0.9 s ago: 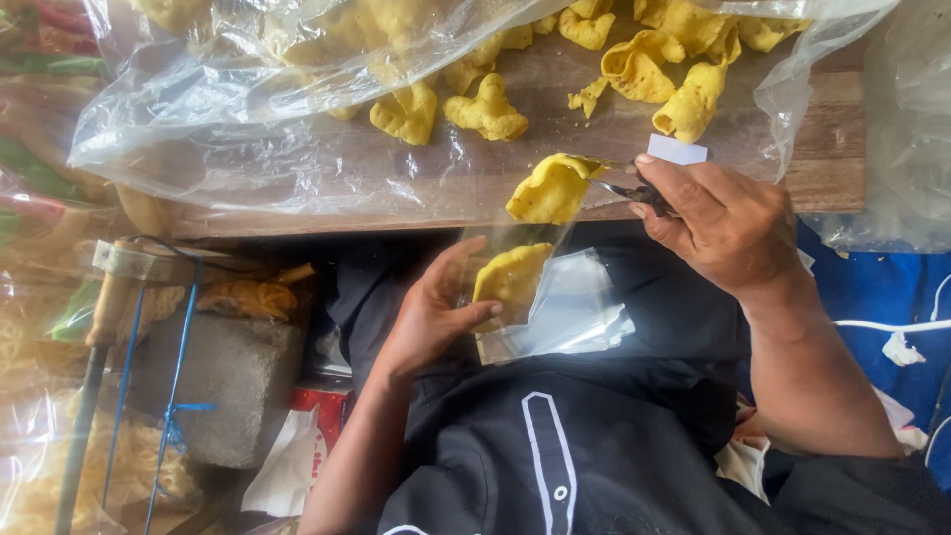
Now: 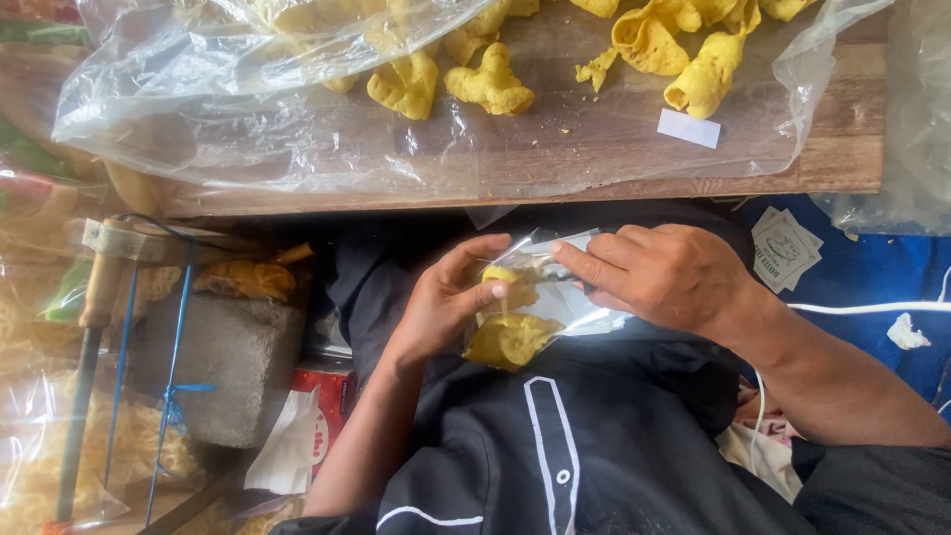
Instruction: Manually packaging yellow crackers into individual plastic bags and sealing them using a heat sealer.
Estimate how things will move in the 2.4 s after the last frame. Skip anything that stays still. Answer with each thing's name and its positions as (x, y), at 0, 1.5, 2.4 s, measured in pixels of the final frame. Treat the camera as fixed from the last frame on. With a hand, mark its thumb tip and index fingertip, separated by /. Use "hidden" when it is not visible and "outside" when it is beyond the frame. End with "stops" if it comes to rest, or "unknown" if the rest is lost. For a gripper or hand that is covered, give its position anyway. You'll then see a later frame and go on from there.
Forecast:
small clear plastic bag with cracker: (513, 315) (505, 284) (383, 243)
yellow cracker: (507, 285) (492, 247) (371, 235)
metal tongs: (553, 269) (636, 134) (636, 134)
left hand: (519, 300)/(510, 247) (443, 226)/(442, 221) (298, 261)/(278, 264)
right hand: (583, 272)/(551, 238) (522, 212)/(523, 180) (417, 167)/(435, 156)

